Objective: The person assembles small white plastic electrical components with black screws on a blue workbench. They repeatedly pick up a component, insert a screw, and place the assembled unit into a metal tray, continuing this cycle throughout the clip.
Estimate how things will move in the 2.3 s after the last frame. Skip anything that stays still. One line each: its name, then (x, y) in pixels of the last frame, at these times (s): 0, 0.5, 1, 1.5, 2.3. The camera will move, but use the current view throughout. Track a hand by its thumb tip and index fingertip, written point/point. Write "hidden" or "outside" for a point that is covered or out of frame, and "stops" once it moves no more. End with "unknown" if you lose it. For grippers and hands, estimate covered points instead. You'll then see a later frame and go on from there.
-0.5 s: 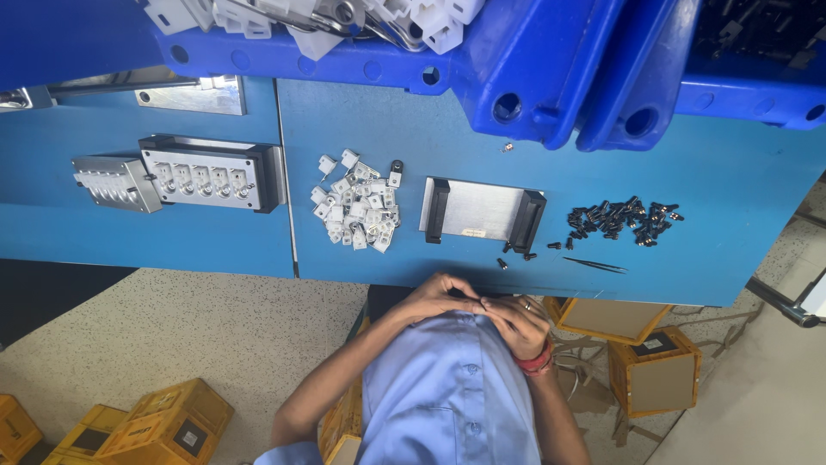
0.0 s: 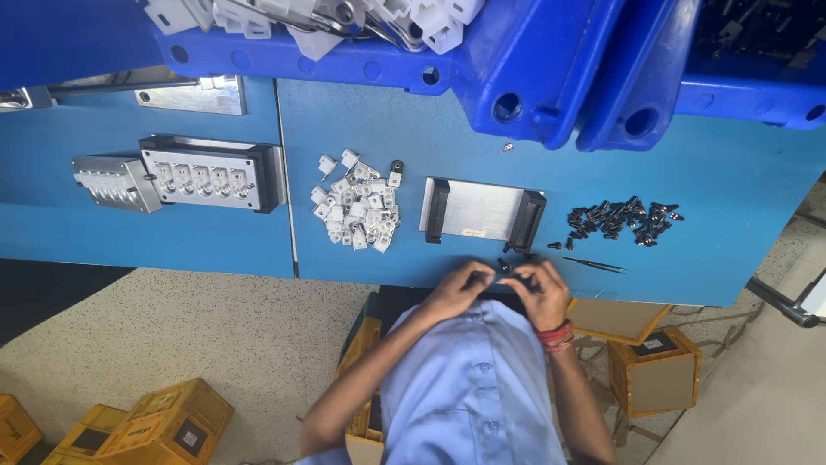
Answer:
left hand: (488, 279)/(490, 277) (468, 302)/(475, 295) (459, 297)/(461, 289) (488, 317)/(494, 297) (459, 290)/(470, 280)
right hand: (505, 282)/(520, 271) (503, 163)/(501, 144) (466, 312)/(474, 296) (483, 326)/(495, 308) (521, 177)/(527, 153)

